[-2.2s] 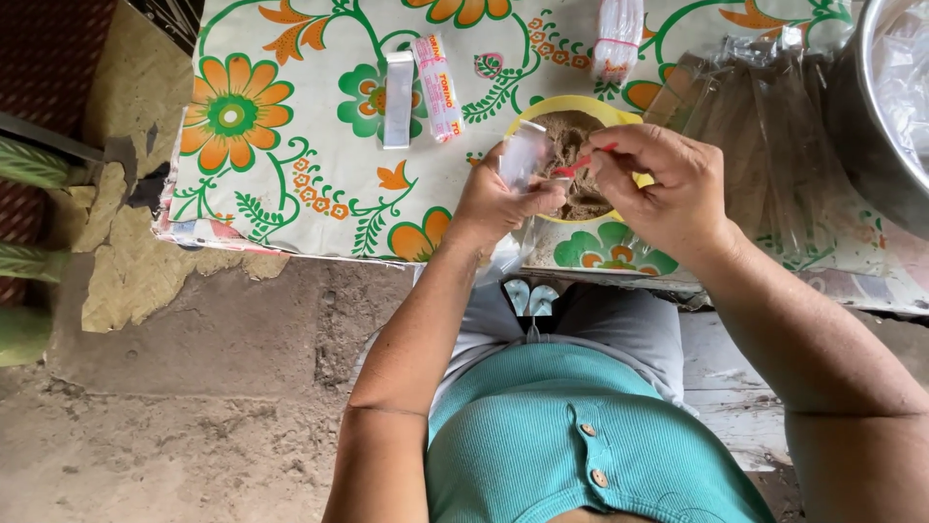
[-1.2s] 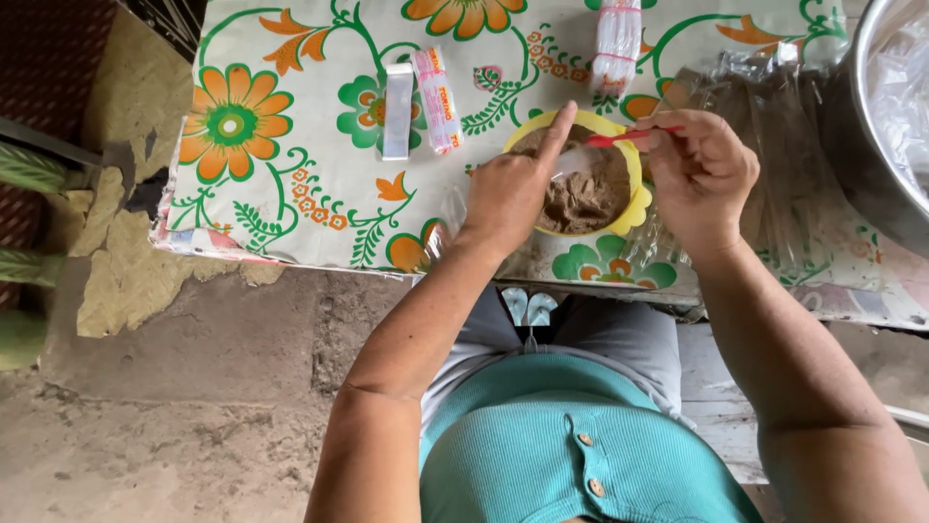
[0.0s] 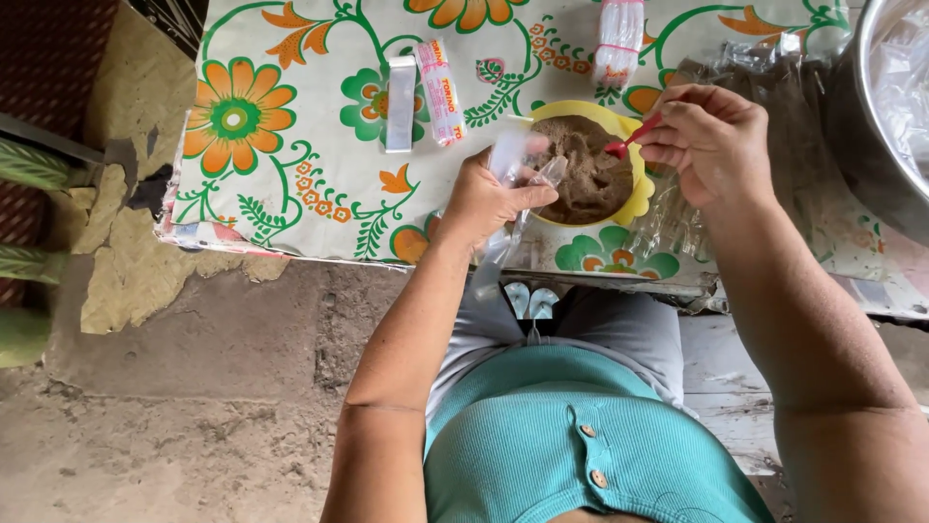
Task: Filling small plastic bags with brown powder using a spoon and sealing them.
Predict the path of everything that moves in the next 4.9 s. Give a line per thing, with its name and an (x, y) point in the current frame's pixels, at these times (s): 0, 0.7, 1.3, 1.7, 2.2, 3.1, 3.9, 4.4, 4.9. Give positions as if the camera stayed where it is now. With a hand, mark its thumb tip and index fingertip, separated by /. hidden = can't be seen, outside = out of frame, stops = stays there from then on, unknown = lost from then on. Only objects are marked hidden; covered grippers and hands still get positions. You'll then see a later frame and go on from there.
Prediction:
small red plastic spoon: (634, 135) (596, 146) (606, 162) (606, 162) (606, 162) (606, 162) (606, 162) (606, 162) hidden
stack of empty narrow plastic bags: (507, 163) (529, 161) (534, 181) (563, 204) (585, 234) (554, 175) (539, 179) (500, 172) (486, 185)
narrow clear plastic bag: (528, 203) (544, 193) (559, 200) hidden hidden hidden hidden hidden hidden
narrow clear plastic bag: hidden hidden hidden hidden hidden (601, 199) (572, 188) (546, 182) (527, 190)
left hand: (555, 194)/(545, 146) (570, 205)/(566, 158) (576, 216)/(574, 152) (606, 235)/(603, 225) (625, 265)/(629, 239) (572, 174)/(592, 157) (581, 208)/(579, 186) (552, 201)/(537, 188) (532, 208)/(515, 197)
right hand: (658, 108)/(656, 102) (614, 119)/(612, 107) (586, 195)/(597, 192) (613, 179)/(619, 175) unknown

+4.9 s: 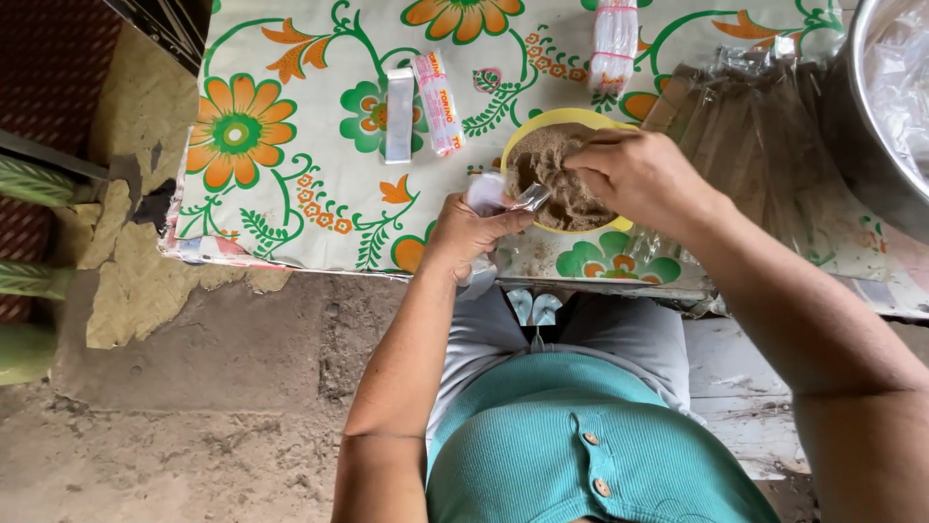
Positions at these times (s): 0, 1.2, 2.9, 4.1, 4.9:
small red plastic spoon: hidden (597, 142) (582, 190) stops
stack of empty narrow plastic bags: (485, 198) (504, 185) (554, 210) (548, 193) (502, 185)
narrow clear plastic bag: hidden hidden hidden (551, 245) (549, 195)
left hand: (531, 219)/(514, 209) (549, 213)/(535, 202) (592, 232)/(600, 221) (593, 213)/(585, 217) (554, 217)/(538, 204)
right hand: (585, 165)/(569, 169) (605, 120)/(605, 110) unknown

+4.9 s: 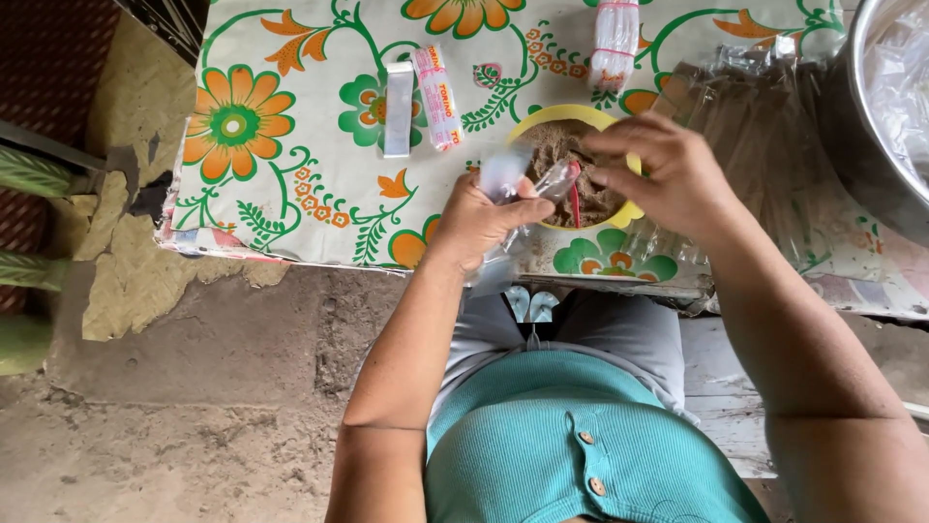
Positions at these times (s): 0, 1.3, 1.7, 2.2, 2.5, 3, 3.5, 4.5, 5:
small red plastic spoon: (575, 195) (594, 140) (590, 134) (602, 125) (601, 129) (585, 140) (606, 133) (586, 188) (586, 188)
stack of empty narrow plastic bags: (499, 179) (504, 180) (485, 183) (499, 181) (509, 176) (521, 168) (520, 173) (518, 182) (557, 219)
narrow clear plastic bag: (546, 189) (533, 203) (519, 202) (530, 199) (542, 197) (546, 185) (541, 185) (541, 224) (593, 229)
left hand: (551, 211)/(535, 197) (545, 216)/(532, 199) (527, 219)/(515, 200) (541, 218)/(529, 199) (551, 216)/(538, 195) (562, 202)/(556, 180) (557, 197)/(553, 187) (564, 205)/(559, 181) (612, 242)/(611, 226)
right hand: (595, 173)/(587, 158) (599, 123)/(597, 96) (594, 127)/(602, 88) (603, 114)/(602, 87) (601, 119)/(598, 88) (577, 136)/(584, 86) (617, 114)/(621, 74) (569, 200)/(571, 158) (594, 203)/(612, 193)

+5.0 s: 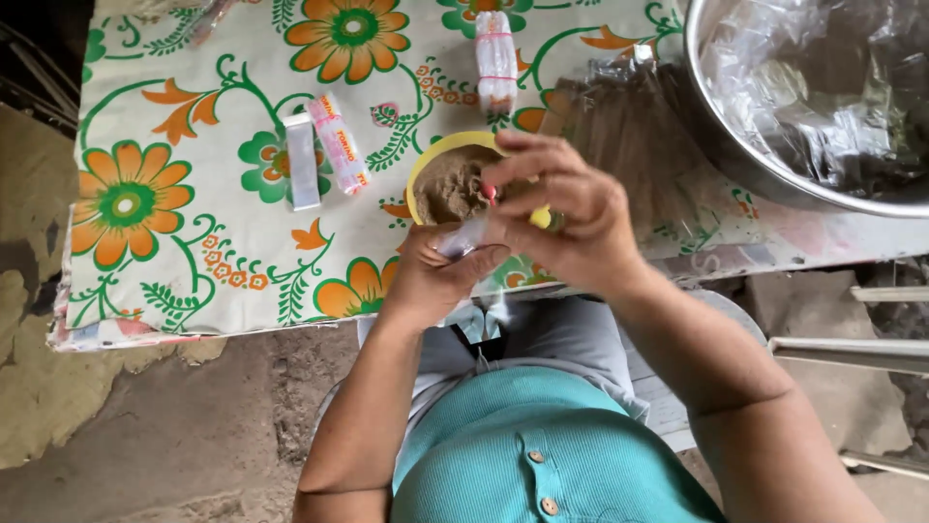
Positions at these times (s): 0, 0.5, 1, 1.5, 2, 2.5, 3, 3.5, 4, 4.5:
stack of empty narrow plastic bags: (462, 240) (515, 261) (527, 264) (505, 289) (503, 292) (470, 209) (435, 218) (419, 206) stops
narrow clear plastic bag: hidden hidden hidden hidden hidden hidden (467, 231) (445, 248) (453, 237) (446, 239)
pile of clear bags with brown powder: (639, 145) (639, 145) (639, 145) (620, 163) (626, 158) (615, 150) stops
left hand: (517, 252)/(513, 237) (549, 281)/(553, 254) (555, 282)/(560, 263) (539, 308)/(542, 286) (539, 306)/(541, 287) (492, 223)/(513, 204) (466, 219)/(474, 189) (465, 224)/(464, 206) (461, 235)/(457, 231) (463, 234)/(454, 232)

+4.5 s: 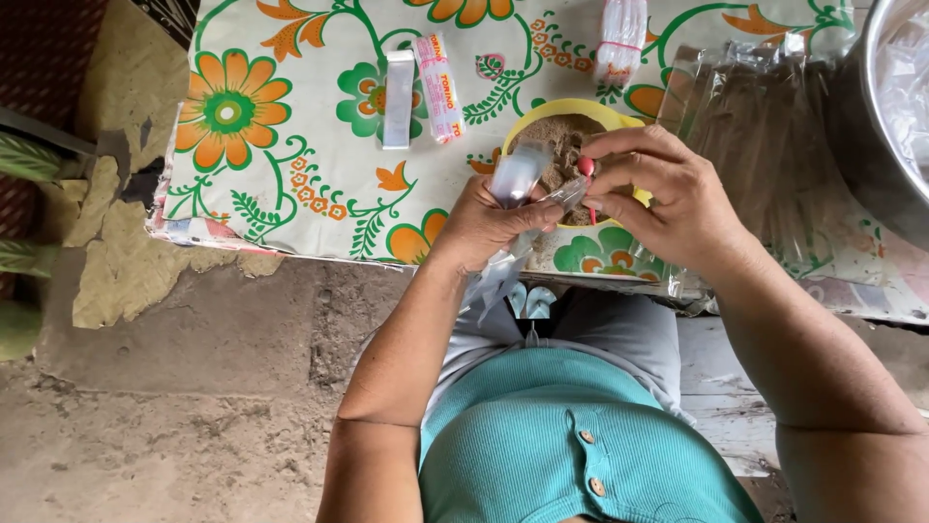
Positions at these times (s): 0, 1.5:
small red plastic spoon: (589, 189) (571, 126)
stack of empty narrow plastic bags: (515, 176) (471, 188)
narrow clear plastic bag: (544, 214) (499, 221)
left hand: (559, 212)/(548, 208) (510, 215)/(504, 208)
right hand: (586, 194)/(592, 187) (572, 115)/(579, 93)

